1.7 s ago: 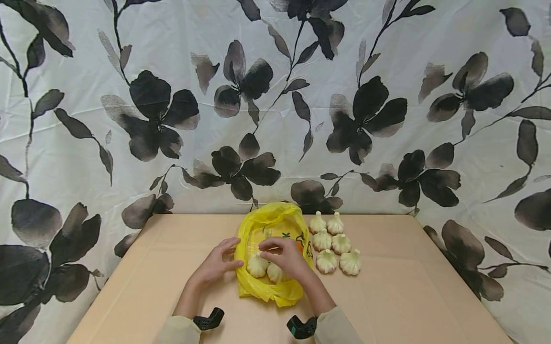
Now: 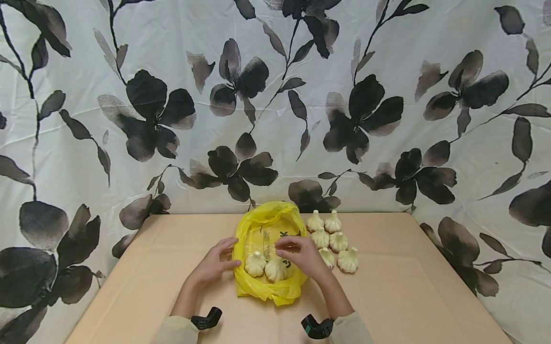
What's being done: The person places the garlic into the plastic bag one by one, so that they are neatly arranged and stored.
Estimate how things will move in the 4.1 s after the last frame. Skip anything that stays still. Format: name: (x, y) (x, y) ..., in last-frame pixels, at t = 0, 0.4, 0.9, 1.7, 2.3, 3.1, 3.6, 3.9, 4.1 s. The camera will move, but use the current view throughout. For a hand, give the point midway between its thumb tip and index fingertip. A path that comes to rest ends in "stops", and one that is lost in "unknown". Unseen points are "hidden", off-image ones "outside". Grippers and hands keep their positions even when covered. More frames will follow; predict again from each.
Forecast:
right hand: (274, 251) (281, 256) (290, 249) (300, 244) (306, 246) (316, 250) (325, 253) (329, 253) (333, 253)

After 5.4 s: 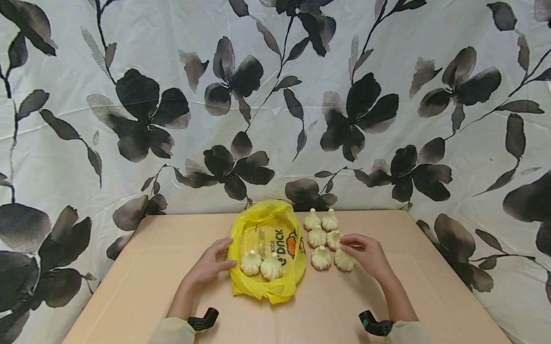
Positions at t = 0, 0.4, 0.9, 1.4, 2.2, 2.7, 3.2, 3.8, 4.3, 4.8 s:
white garlic bulb: (344, 261) (344, 261) (344, 261) (344, 261) (344, 257) (344, 256) (343, 256) (338, 254) (324, 261) (317, 260)
right hand: (341, 246) (346, 243) (350, 242) (350, 245) (349, 249) (349, 249) (347, 247) (342, 246) (335, 250) (328, 248)

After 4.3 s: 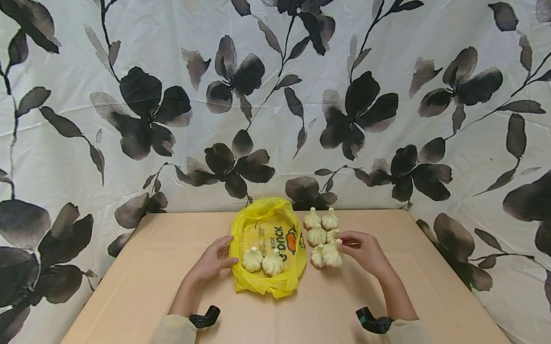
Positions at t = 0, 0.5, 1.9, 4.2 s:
white garlic bulb: (332, 254) (325, 253) (313, 250) (293, 246)
right hand: (336, 244) (330, 243) (316, 241) (294, 237)

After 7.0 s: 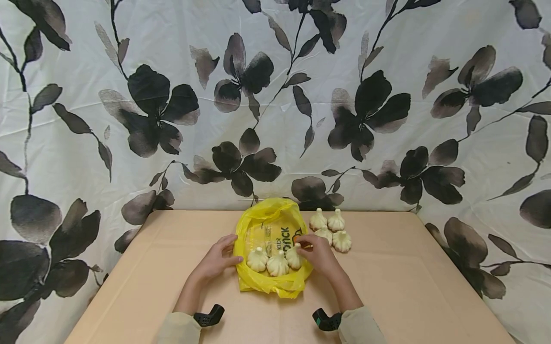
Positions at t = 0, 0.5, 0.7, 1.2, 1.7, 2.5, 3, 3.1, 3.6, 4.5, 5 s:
right hand: (294, 248) (295, 247) (297, 246) (306, 242) (312, 240) (324, 242) (326, 247) (326, 248) (326, 247) (328, 246) (327, 242)

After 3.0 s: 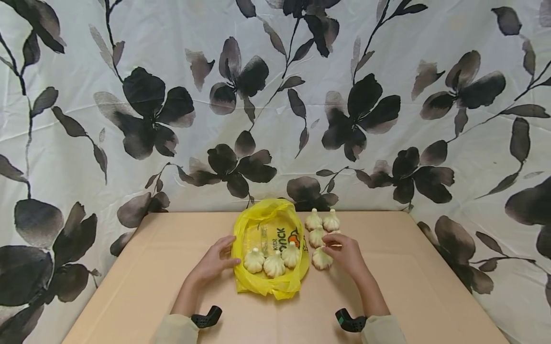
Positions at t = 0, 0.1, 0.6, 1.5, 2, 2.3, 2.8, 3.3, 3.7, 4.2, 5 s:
white garlic bulb: (322, 258) (322, 258) (322, 258) (322, 253) (320, 249) (318, 245) (314, 240) (312, 233) (308, 230) (305, 230) (296, 233)
right hand: (322, 246) (322, 247) (322, 246) (324, 245) (322, 241) (321, 238) (317, 232) (314, 225) (310, 222) (306, 221) (298, 221)

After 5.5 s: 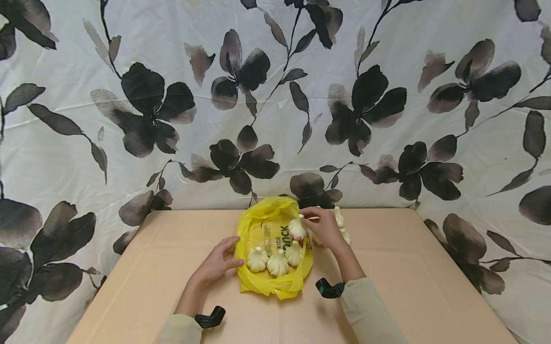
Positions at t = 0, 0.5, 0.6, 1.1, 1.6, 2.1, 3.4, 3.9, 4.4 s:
left hand: (240, 250) (240, 250) (240, 250) (240, 249) (240, 249) (240, 249) (245, 241) stops
right hand: (299, 217) (296, 218) (295, 218) (295, 219) (294, 222) (296, 224) (302, 213) (306, 207) (309, 211)

